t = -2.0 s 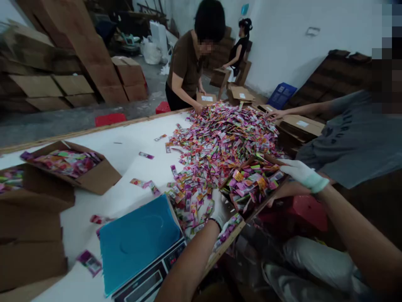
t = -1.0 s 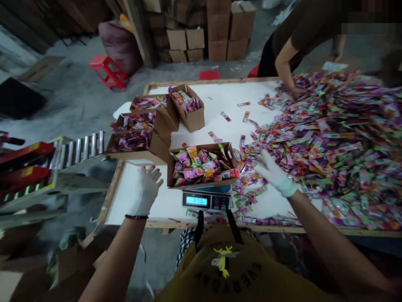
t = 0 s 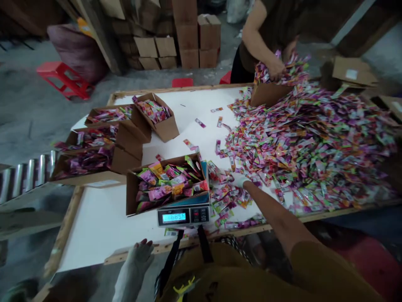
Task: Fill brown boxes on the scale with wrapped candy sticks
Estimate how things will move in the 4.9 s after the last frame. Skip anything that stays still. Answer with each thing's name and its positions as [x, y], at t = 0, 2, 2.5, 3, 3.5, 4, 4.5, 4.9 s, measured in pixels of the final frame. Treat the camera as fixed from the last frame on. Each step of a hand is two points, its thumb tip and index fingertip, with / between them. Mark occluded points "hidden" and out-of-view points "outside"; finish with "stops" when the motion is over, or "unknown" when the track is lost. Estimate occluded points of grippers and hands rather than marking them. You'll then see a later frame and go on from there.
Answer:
handful of wrapped candy sticks: hidden [259, 160] [250, 159] hidden hidden hidden hidden hidden
small bunch of wrapped candy sticks: hidden hidden hidden hidden hidden hidden [236, 167] [151, 184]
left hand: [136, 242]/[143, 242] [129, 215]/[132, 201] [91, 249]/[107, 231] [106, 267]/[116, 247] [114, 257]/[123, 241] [114, 262]/[119, 251] [123, 237]/[126, 228] [110, 247]/[115, 236]
right hand: [226, 183]/[228, 179] [253, 162]/[255, 159] [250, 170]/[241, 156] unknown

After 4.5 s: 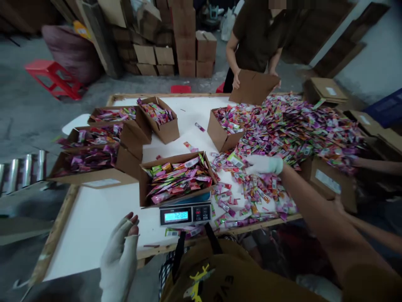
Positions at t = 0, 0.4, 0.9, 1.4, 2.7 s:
small bunch of wrapped candy sticks: [239, 163] [163, 176] [155, 174] [155, 174] hidden
left hand: [136, 226]/[136, 219] [123, 235]/[125, 227] [120, 244]/[121, 237] [131, 233]/[129, 228] unknown
right hand: [240, 173]/[243, 171] [175, 178]/[165, 164] unknown

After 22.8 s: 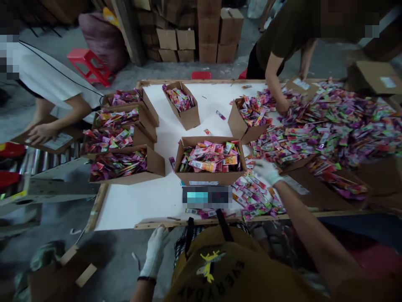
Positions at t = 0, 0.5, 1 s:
few pink wrapped candy sticks: hidden [253, 176] [239, 144]
left hand: [161, 226]/[163, 225] [164, 219]/[163, 217] [167, 215]/[168, 214]
right hand: [250, 166]/[250, 163] [250, 178]/[253, 180] [240, 147]/[240, 138]

